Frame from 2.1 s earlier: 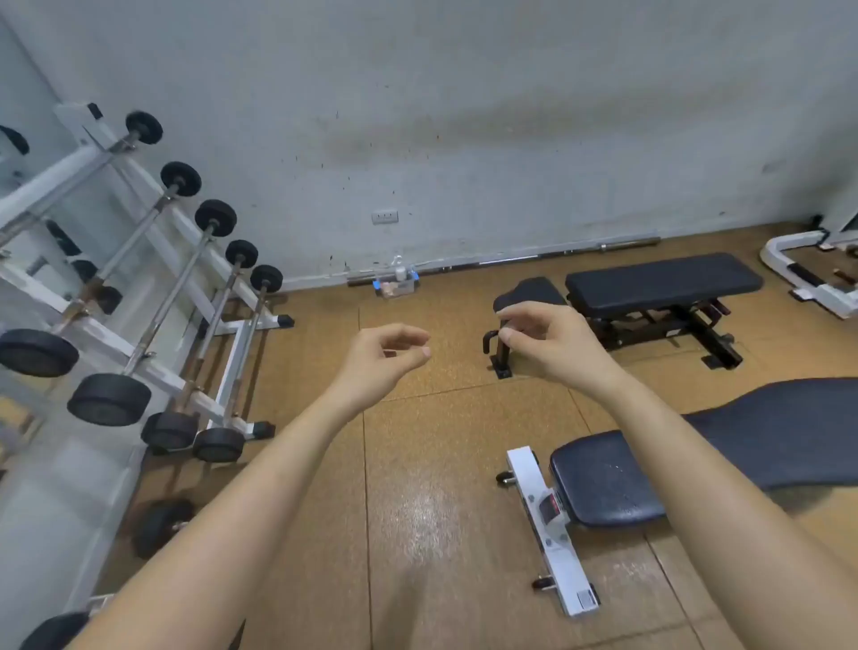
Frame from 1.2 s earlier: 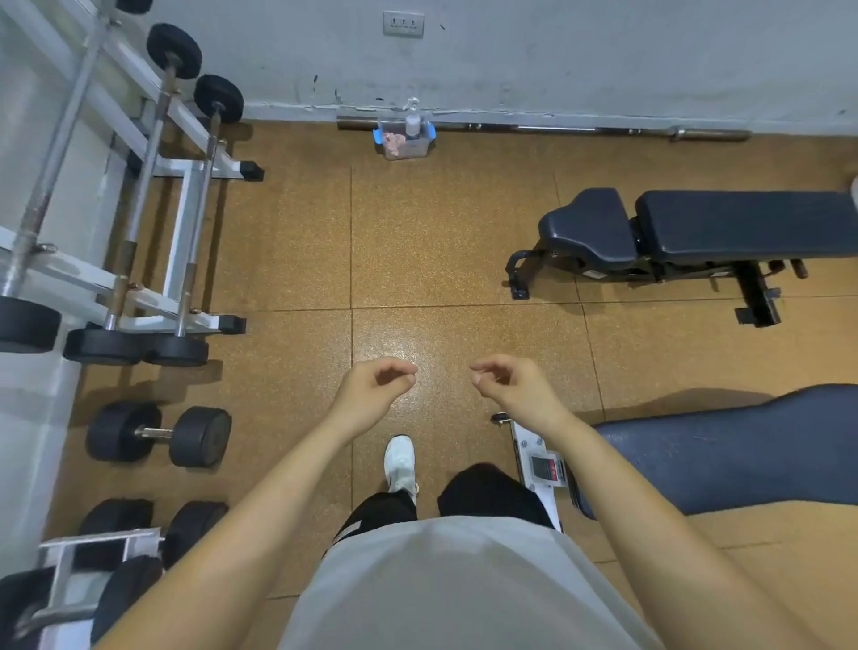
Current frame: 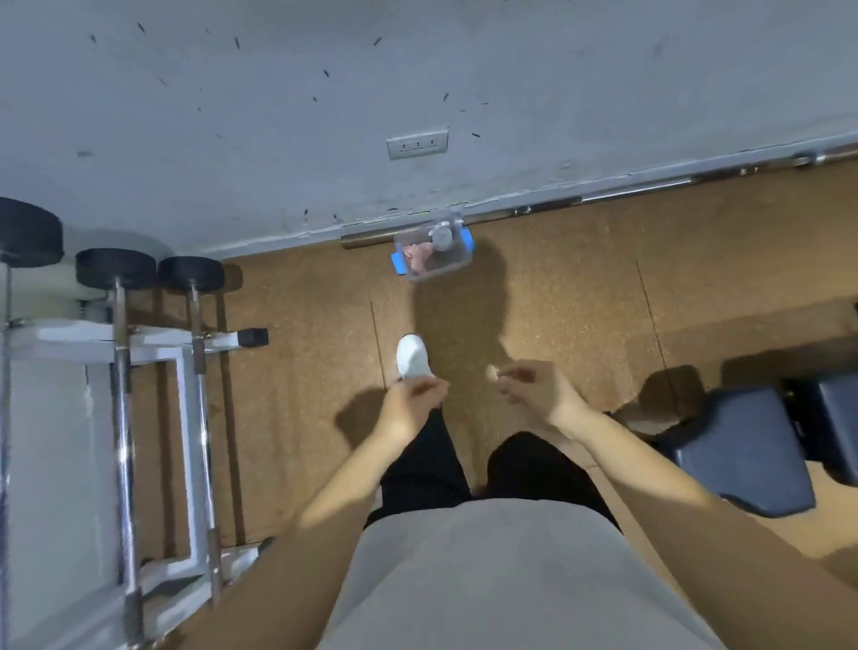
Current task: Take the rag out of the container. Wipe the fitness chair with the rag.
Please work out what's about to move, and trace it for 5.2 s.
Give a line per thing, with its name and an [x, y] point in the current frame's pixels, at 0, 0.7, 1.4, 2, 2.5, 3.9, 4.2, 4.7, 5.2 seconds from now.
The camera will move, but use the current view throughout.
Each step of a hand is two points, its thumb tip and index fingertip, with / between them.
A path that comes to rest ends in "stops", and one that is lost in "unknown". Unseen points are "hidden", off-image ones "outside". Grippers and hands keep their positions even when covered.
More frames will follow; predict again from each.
pink and white striped rag: [418, 256] [418, 256] [428, 247] [450, 231] [445, 259] [502, 202] [650, 199] outside outside
left hand: [443, 393]/[447, 393] [428, 262]/[428, 264] [433, 262]/[436, 248] [443, 252]/[441, 245] [447, 264]/[444, 260] [494, 216]/[497, 203] [621, 223]/[619, 202] [849, 192]/[848, 200] outside
right hand: [498, 380]/[497, 378] [448, 271]/[451, 267] [448, 275]/[452, 261] [460, 261]/[467, 250] [461, 265]/[472, 248] [524, 212]/[523, 214] [639, 202]/[630, 210] outside outside

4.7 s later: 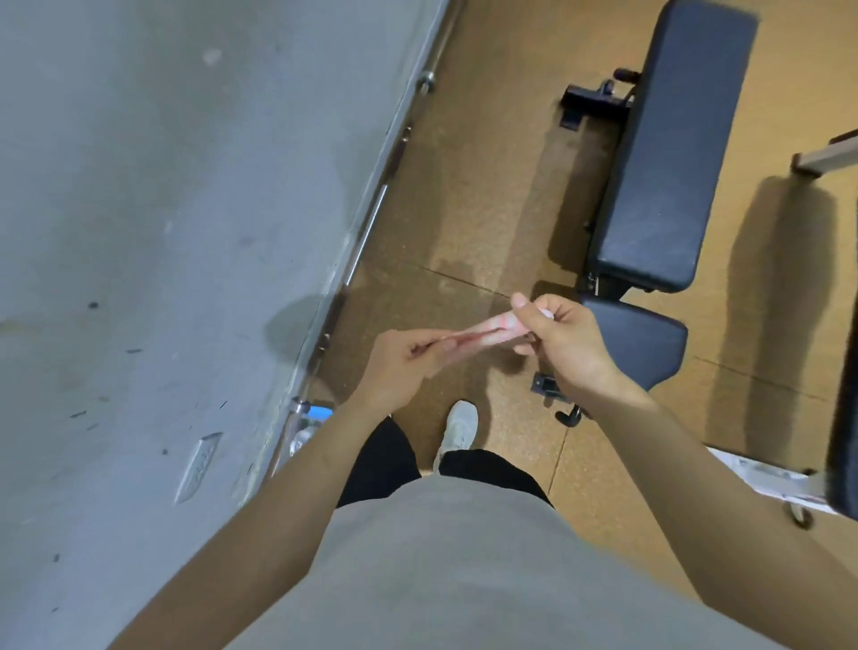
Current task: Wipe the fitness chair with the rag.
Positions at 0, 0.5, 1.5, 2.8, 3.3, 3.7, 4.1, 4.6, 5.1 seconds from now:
pink and white striped rag: [491, 331] [521, 297] [670, 356] [608, 380] [635, 360] [609, 353] [662, 351] [615, 336] [635, 327]
left hand: [451, 344]/[458, 334] [489, 280]/[492, 286] [649, 318]/[650, 319] [596, 300]/[603, 298] [594, 297]/[604, 298] [608, 294]/[606, 300] [608, 292]/[607, 298] [609, 281]/[607, 295] [600, 279]/[604, 280]
right hand: [513, 299]/[524, 323] [554, 305]/[570, 313] [679, 399]/[685, 398] [600, 356]/[622, 371] [635, 327]/[656, 340] [593, 325]/[617, 324] [677, 333]/[696, 343] [596, 307]/[615, 303] [613, 299]/[624, 311]

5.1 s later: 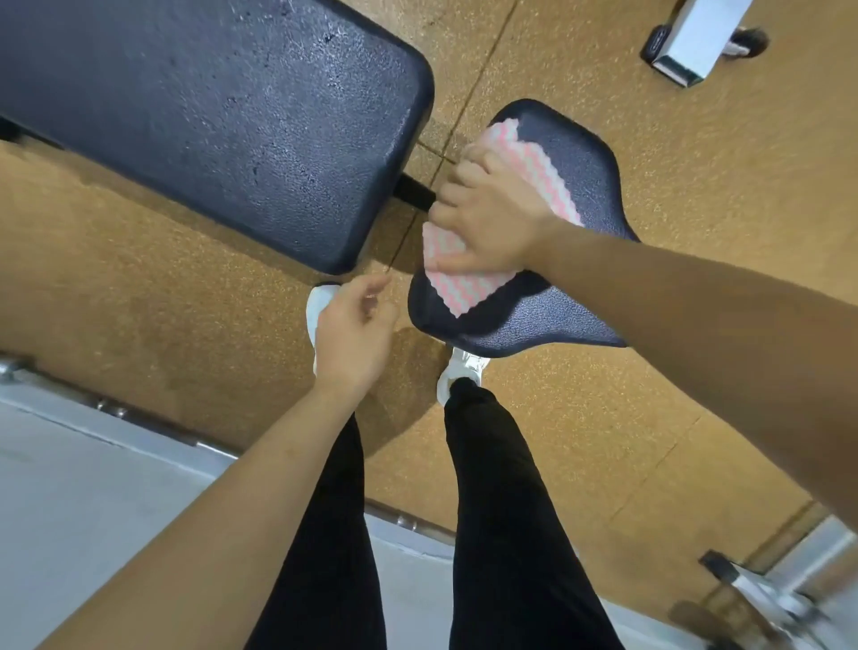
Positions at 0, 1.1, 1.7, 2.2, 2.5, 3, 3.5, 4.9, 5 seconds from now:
pink and white striped rag: [493, 214] [623, 283] [595, 328] [520, 345] [522, 345] [480, 344] [433, 293] [287, 184] [275, 187]
left hand: [387, 303]/[388, 277] [445, 304]/[414, 296] [447, 306]/[416, 299] [444, 322]/[413, 304] [516, 363]/[509, 374] [472, 345]/[466, 354] [435, 273]/[425, 274] [259, 186]/[258, 189] [223, 176]/[221, 173]
right hand: [430, 262]/[452, 214] [616, 272]/[640, 223] [598, 319]/[612, 330] [533, 339]/[511, 345] [535, 349]/[521, 349] [534, 346]/[538, 348] [534, 327]/[551, 336] [362, 232]/[360, 236] [366, 202]/[360, 208]

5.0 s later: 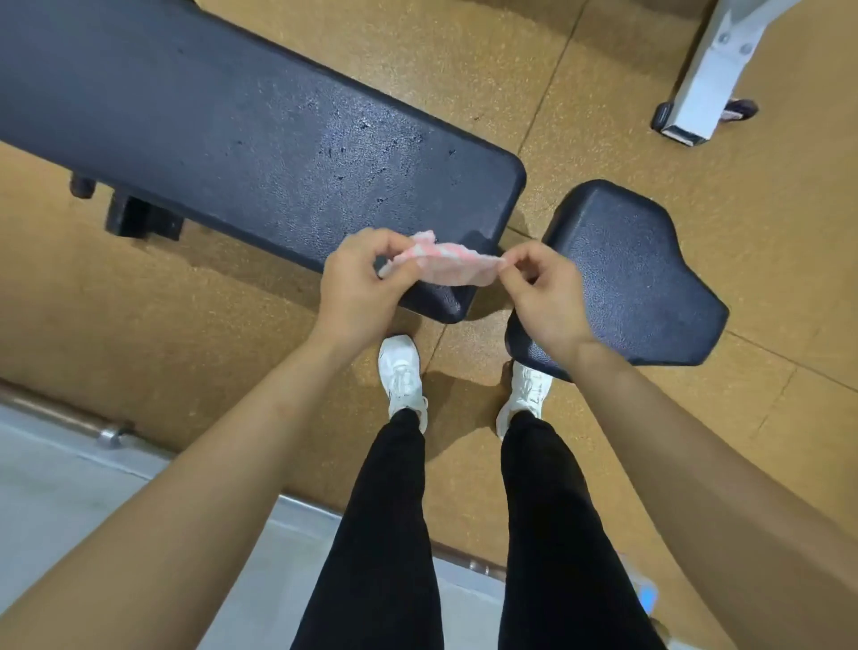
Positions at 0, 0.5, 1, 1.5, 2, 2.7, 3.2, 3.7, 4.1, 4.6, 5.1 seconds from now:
pink and white striped rag: [446, 263] [424, 186] [424, 240] [459, 173] [406, 224] [366, 131] [323, 201] [292, 96] [232, 168] [218, 96] [158, 105]
left hand: [421, 259]/[422, 257] [387, 231]/[389, 226] [352, 274]/[336, 255] [345, 262]/[297, 229] [320, 270]/[296, 231] [265, 226]/[210, 182] [250, 230]/[212, 183] [160, 200]/[121, 164] [139, 188]/[101, 159] [127, 196]/[97, 159] [93, 186]/[92, 168]
right hand: [504, 267]/[500, 272] [501, 223]/[497, 228] [431, 291]/[430, 251] [420, 201]/[427, 148] [367, 279]/[361, 226] [319, 143]/[325, 88] [292, 262]/[277, 218] [249, 86]/[266, 29] [200, 225]/[190, 173] [184, 135]/[177, 85] [132, 167]/[113, 116]

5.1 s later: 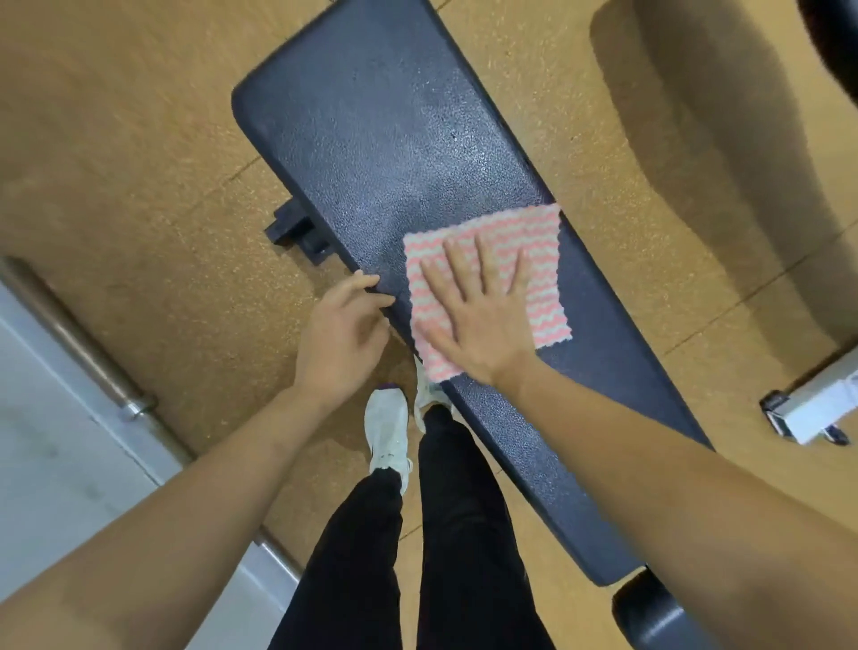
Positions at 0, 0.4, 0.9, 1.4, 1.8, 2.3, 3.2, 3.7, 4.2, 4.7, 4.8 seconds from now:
pink and white striped rag: [485, 285] [485, 271] [484, 176] [400, 218] [417, 70] [324, 128] [359, 21] [394, 32] [460, 127] [538, 243] [552, 261]
left hand: [381, 322]/[388, 301] [350, 249]/[332, 212] [332, 236]/[307, 182] [284, 201]/[293, 177] [273, 137]/[239, 83] [238, 134]/[232, 88] [252, 115]/[232, 87] [266, 130]/[246, 81] [406, 309]/[362, 213] [428, 315]/[365, 208] [430, 316]/[367, 207]
right hand: [424, 320]/[432, 260] [432, 316]/[421, 263] [428, 168]/[458, 118] [346, 260]/[340, 210] [369, 62]/[395, 2] [265, 184]/[256, 128] outside outside [456, 95]/[482, 65] [535, 224]/[557, 186] [546, 244]/[569, 204]

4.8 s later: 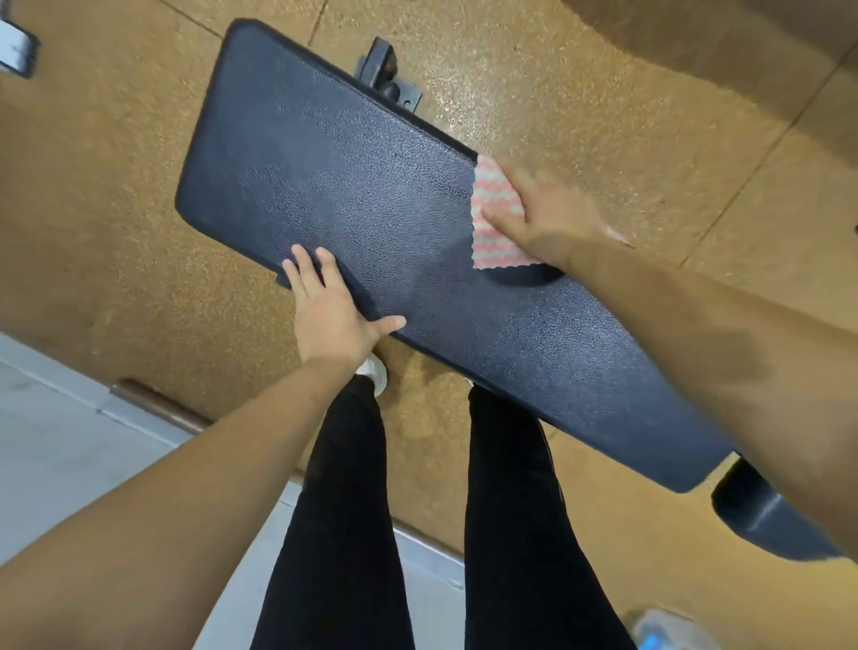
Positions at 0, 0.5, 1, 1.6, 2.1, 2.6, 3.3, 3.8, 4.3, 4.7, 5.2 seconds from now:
pink and white striped rag: [501, 217] [578, 255] [631, 283] [697, 318] [778, 374] [753, 417] [680, 459] [658, 458] [612, 446] [598, 433] [565, 417]
left hand: [409, 317]/[314, 249] [410, 323]/[359, 255] [602, 287]/[628, 238] [692, 327]/[712, 285] [776, 390]/[814, 356] [720, 471]/[706, 456] [613, 474]/[669, 467] [598, 460]/[645, 459] [563, 462]/[591, 436] [611, 426]/[592, 438] [578, 399]/[572, 411]
right hand: [485, 206]/[497, 152] [549, 241]/[570, 202] [609, 343]/[662, 312] [609, 405]/[682, 405] [644, 460]/[692, 483] [647, 482]/[655, 478] [676, 505]/[682, 501] [640, 470]/[637, 461] [653, 467]/[655, 471] [626, 454]/[625, 450] [654, 459]/[638, 458]

